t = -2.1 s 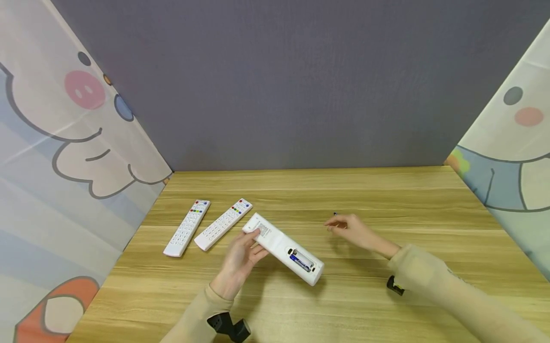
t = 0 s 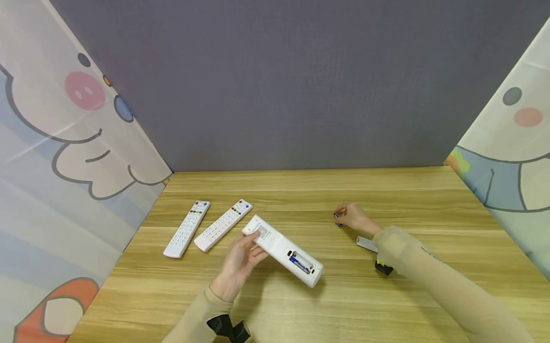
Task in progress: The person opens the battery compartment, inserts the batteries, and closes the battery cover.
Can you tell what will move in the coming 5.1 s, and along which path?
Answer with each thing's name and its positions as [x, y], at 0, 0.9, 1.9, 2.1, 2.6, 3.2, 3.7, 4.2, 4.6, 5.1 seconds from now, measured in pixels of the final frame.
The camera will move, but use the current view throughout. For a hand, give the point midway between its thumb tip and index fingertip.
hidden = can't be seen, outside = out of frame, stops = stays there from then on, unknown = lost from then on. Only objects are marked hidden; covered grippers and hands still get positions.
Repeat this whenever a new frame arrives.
blue battery: [338, 220] [338, 220] [329, 227] [327, 229] [322, 239] [320, 252] [317, 257] [315, 259] [313, 258] [310, 256]
right hand: [337, 219] [337, 220] [329, 229] [327, 234] [321, 244] [316, 256] [311, 265] [308, 266] [306, 266] [322, 259]

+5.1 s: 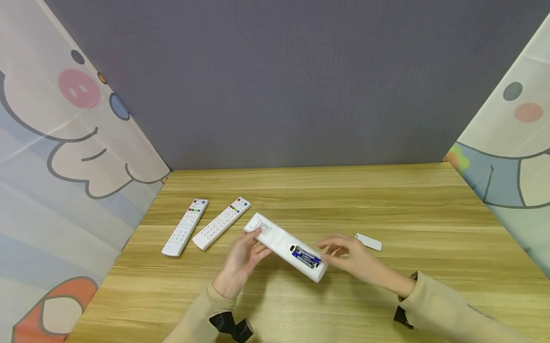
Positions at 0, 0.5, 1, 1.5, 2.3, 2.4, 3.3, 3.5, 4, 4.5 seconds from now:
right hand: [320, 258] [320, 262] [317, 262] [314, 264] [314, 264] [314, 264] [329, 254] [337, 250] [357, 243] [364, 243]

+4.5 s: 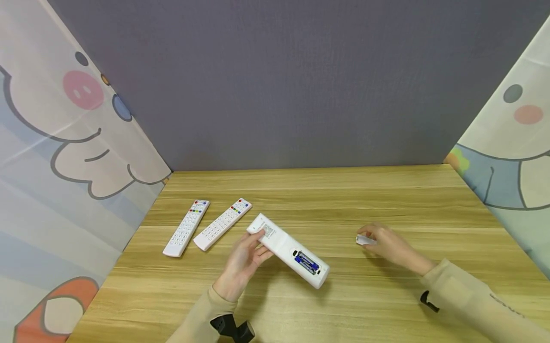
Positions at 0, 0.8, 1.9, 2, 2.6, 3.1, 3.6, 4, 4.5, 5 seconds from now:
white battery cover: [367, 241] [365, 241] [351, 241] [348, 241] [339, 245] [332, 248] [323, 250] [313, 254] stops
right hand: [364, 244] [362, 245] [348, 244] [347, 244] [338, 244] [330, 247] [322, 252] [312, 255] [310, 257] [308, 260]

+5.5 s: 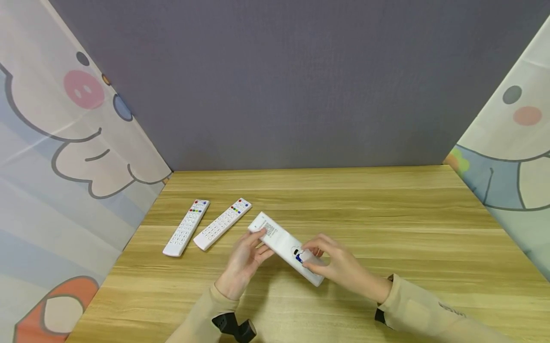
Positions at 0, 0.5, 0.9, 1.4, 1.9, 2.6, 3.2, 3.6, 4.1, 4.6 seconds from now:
right hand: [303, 264] [302, 266] [301, 266] [300, 272] [302, 276] [303, 275] [304, 273] [304, 271] stops

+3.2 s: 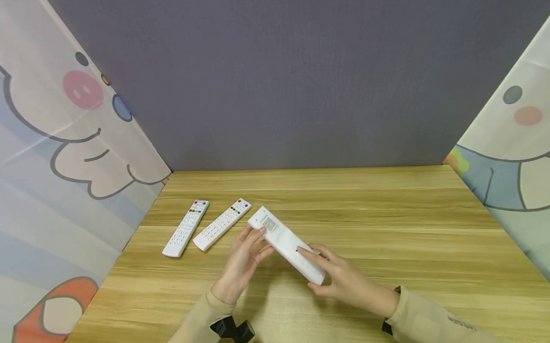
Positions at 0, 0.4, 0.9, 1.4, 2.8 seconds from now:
white remote control: [287, 245] [288, 242] [289, 241] [286, 240] [261, 243]
right hand: [304, 274] [304, 272] [304, 269] [301, 270] [335, 269]

